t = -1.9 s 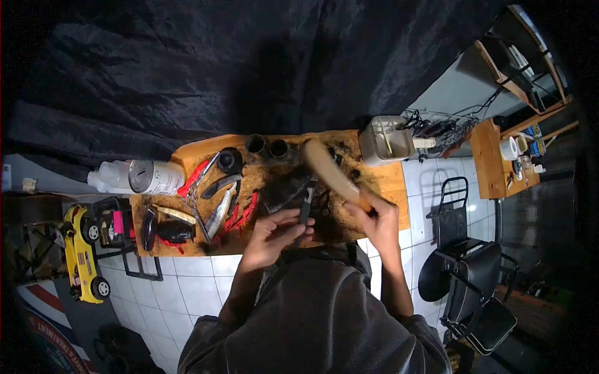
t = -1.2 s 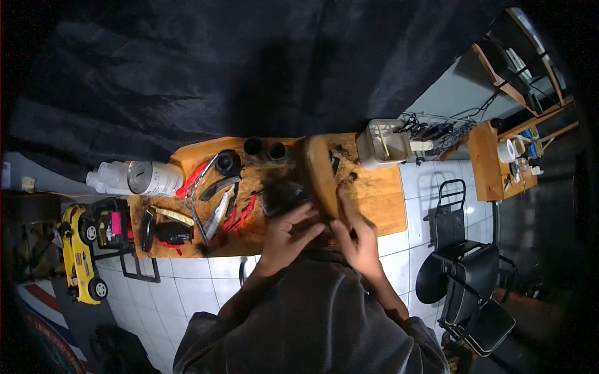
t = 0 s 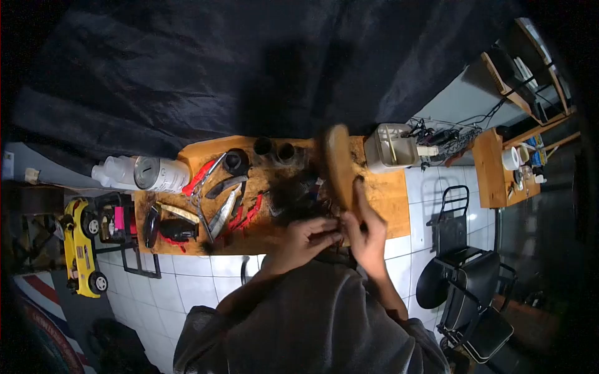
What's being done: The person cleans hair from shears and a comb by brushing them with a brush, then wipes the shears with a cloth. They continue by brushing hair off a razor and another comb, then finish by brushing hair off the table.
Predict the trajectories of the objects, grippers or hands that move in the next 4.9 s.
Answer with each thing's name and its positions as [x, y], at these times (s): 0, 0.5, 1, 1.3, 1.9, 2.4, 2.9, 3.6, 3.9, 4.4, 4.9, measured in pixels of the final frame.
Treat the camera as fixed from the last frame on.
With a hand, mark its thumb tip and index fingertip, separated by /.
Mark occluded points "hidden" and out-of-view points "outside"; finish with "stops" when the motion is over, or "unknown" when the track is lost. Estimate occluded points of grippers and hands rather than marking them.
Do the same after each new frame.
wooden hand brush: [344, 180] [327, 206] [334, 189] [332, 184] [333, 182] [327, 193] [319, 204] [341, 173] [328, 170] [335, 173] [337, 166]
black straight razor: hidden [295, 188] [308, 201] hidden hidden hidden hidden [279, 171] [270, 167] [276, 195] [274, 151]
left hand: [335, 235]/[341, 222] [292, 193]/[293, 179] [302, 202]/[305, 193] [322, 221]/[325, 210] [318, 219]/[320, 208] [319, 214]/[327, 204] [306, 207]/[310, 198] [272, 172]/[269, 162] [260, 169]/[257, 165] [275, 198]/[279, 191] [271, 156]/[270, 147]
right hand: [347, 216]/[356, 185] [341, 235]/[343, 209] [341, 224]/[349, 195] [338, 216]/[349, 186] [338, 217]/[347, 186] [335, 230]/[339, 201] [331, 235]/[336, 206] [344, 208]/[354, 179] [334, 204]/[344, 174] [347, 205]/[350, 178] [345, 197]/[351, 173]

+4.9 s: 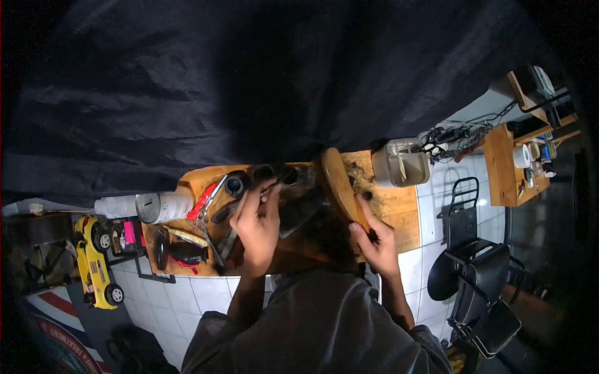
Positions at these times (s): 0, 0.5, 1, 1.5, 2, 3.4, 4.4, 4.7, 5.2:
wooden hand brush: [343, 193] [351, 193] [362, 203] [386, 221] [399, 225] [300, 266] [343, 241] [335, 222] [338, 253]
bunch of black barber shears: hidden hidden [338, 221] hidden hidden [304, 236] [304, 253] [296, 249] [299, 242]
left hand: [272, 190]/[270, 181] [281, 188]/[276, 178] [309, 220]/[307, 216] [348, 225]/[340, 211] [348, 216]/[340, 200] [292, 261]/[305, 244] [298, 245]/[305, 233] [286, 248]/[294, 237] [307, 255]/[314, 243]
right hand: [352, 226]/[358, 199] [359, 224]/[367, 197] [367, 236]/[377, 208] [385, 252]/[394, 236] [398, 256]/[406, 240] [312, 291]/[318, 268] [354, 270]/[361, 247] [340, 254]/[352, 233] [330, 289]/[347, 265]

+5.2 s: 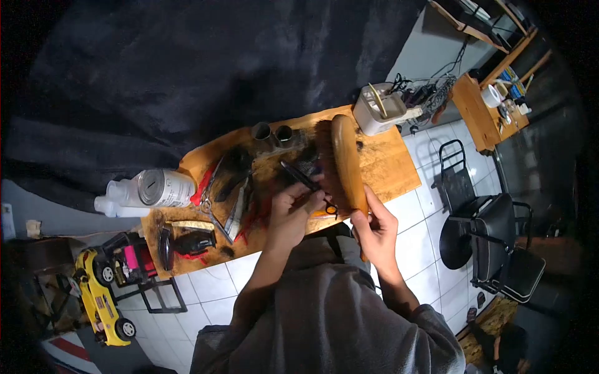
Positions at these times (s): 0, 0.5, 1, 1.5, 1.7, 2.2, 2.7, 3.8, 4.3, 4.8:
wooden hand brush: [347, 173] [388, 179] [366, 179] [343, 173] [373, 153] [364, 153] [354, 151] [334, 201] [366, 133] [383, 139]
bunch of black barber shears: [307, 184] [320, 167] [318, 169] [294, 175] [307, 164] [309, 163] [345, 182] [333, 161] [321, 174] [331, 164]
left hand: [318, 193]/[322, 180] [324, 171]/[322, 158] [330, 174]/[326, 162] [318, 180]/[315, 168] [311, 166]/[307, 159] [313, 166]/[310, 158] [341, 190]/[349, 177] [276, 161]/[329, 157] [314, 172]/[315, 163] [325, 154]/[337, 146]
right hand: [351, 213]/[359, 184] [393, 208]/[400, 190] [379, 204]/[382, 183] [364, 201]/[367, 173] [382, 181]/[387, 162] [377, 180]/[381, 162] [369, 177]/[372, 149] [364, 212]/[356, 186] [381, 158]/[385, 136] [390, 168]/[392, 148]

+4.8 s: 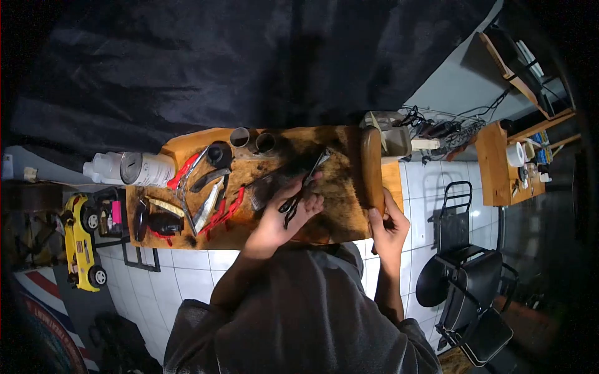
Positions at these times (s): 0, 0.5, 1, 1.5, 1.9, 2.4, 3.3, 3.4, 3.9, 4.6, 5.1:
wooden hand brush: [373, 178] [357, 187] [361, 170] [359, 167] [351, 179] [364, 180] [381, 182] [393, 185] [408, 171] [351, 191] [348, 187]
bunch of black barber shears: [301, 192] [315, 197] [308, 191] [304, 193] [298, 192] [303, 205] [305, 192] [309, 191] [331, 223] [297, 190] [296, 195]
left hand: [297, 180]/[317, 172] [305, 198]/[323, 185] [294, 202]/[309, 188] [291, 198]/[302, 185] [304, 198]/[307, 184] [306, 208]/[295, 198] [297, 197]/[302, 173] [302, 197]/[305, 171] [292, 201]/[334, 218] [284, 213]/[295, 193] [284, 217]/[294, 195]
right hand: [369, 212]/[379, 190] [362, 222]/[368, 200] [366, 205]/[377, 184] [364, 203]/[377, 182] [351, 225]/[361, 198] [366, 213]/[379, 193] [341, 219]/[351, 200] [343, 209]/[351, 200] [362, 200]/[372, 190] [363, 211]/[368, 200] [364, 209]/[367, 201]

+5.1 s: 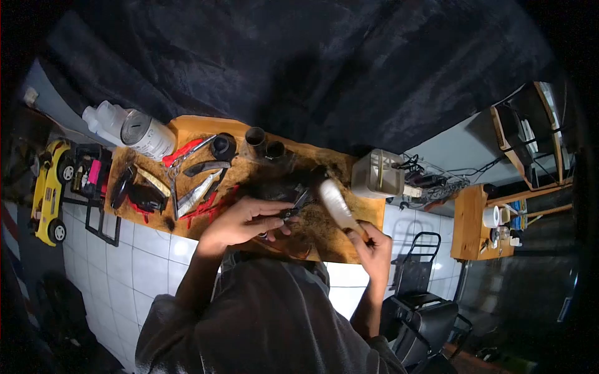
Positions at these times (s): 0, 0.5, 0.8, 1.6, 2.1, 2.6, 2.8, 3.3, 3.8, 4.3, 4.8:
wooden hand brush: [341, 211] [337, 213] [362, 203] [346, 211] [348, 206] [338, 210] [315, 229] [322, 223] [328, 226] [386, 203] [350, 215]
bunch of black barber shears: [296, 206] [296, 208] [299, 200] [310, 194] [309, 196] [303, 204] [308, 185] [323, 191] [314, 199] [307, 213] [307, 199]
left hand: [280, 223]/[294, 205] [283, 223]/[295, 206] [285, 218]/[297, 203] [260, 165]/[316, 182] [257, 167]/[315, 185] [247, 169]/[306, 185] [248, 163]/[311, 175] [264, 171]/[318, 190] [292, 201]/[312, 197] [298, 219]/[313, 201] [302, 223]/[304, 197]
right hand: [351, 234]/[354, 227] [344, 237]/[350, 229] [363, 227]/[362, 224] [346, 241]/[347, 241] [347, 237]/[349, 233] [341, 240]/[343, 239] [327, 254]/[331, 249] [333, 247]/[335, 241] [341, 248]/[344, 238] [385, 225]/[379, 221] [352, 237]/[350, 231]

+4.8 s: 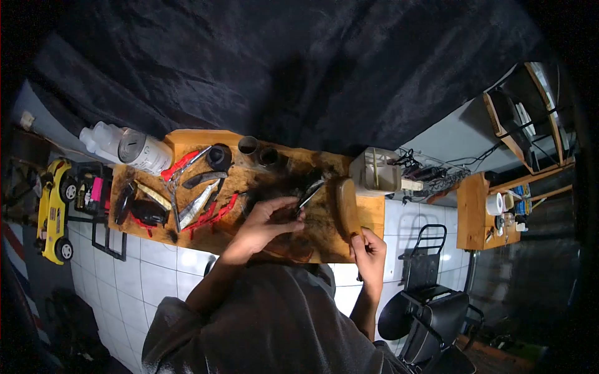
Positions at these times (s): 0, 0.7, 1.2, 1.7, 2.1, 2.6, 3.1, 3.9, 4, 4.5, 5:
wooden hand brush: [348, 215] [333, 221] [326, 228] [325, 224] [357, 205] [342, 208] [336, 213] [351, 205] [349, 204] [351, 203] [359, 208]
bunch of black barber shears: [303, 203] [304, 231] [325, 205] [305, 229] [306, 213] [302, 211] [299, 216] [306, 211] [308, 211] [301, 215] [306, 210]
left hand: [300, 226]/[301, 201] [303, 236]/[317, 209] [302, 239]/[317, 213] [283, 197]/[315, 205] [271, 183]/[316, 200] [252, 174]/[312, 195] [256, 175]/[310, 196] [298, 221]/[306, 193] [299, 223]/[306, 195] [297, 213]/[309, 201] [303, 215]/[313, 208]
right hand: [351, 237]/[350, 231] [345, 244]/[347, 239] [340, 251]/[343, 242] [340, 249]/[342, 241] [360, 231]/[358, 227] [345, 239]/[347, 235] [340, 242]/[341, 238] [358, 237]/[365, 216] [356, 237]/[361, 214] [354, 234]/[361, 219] [315, 237]/[327, 217]

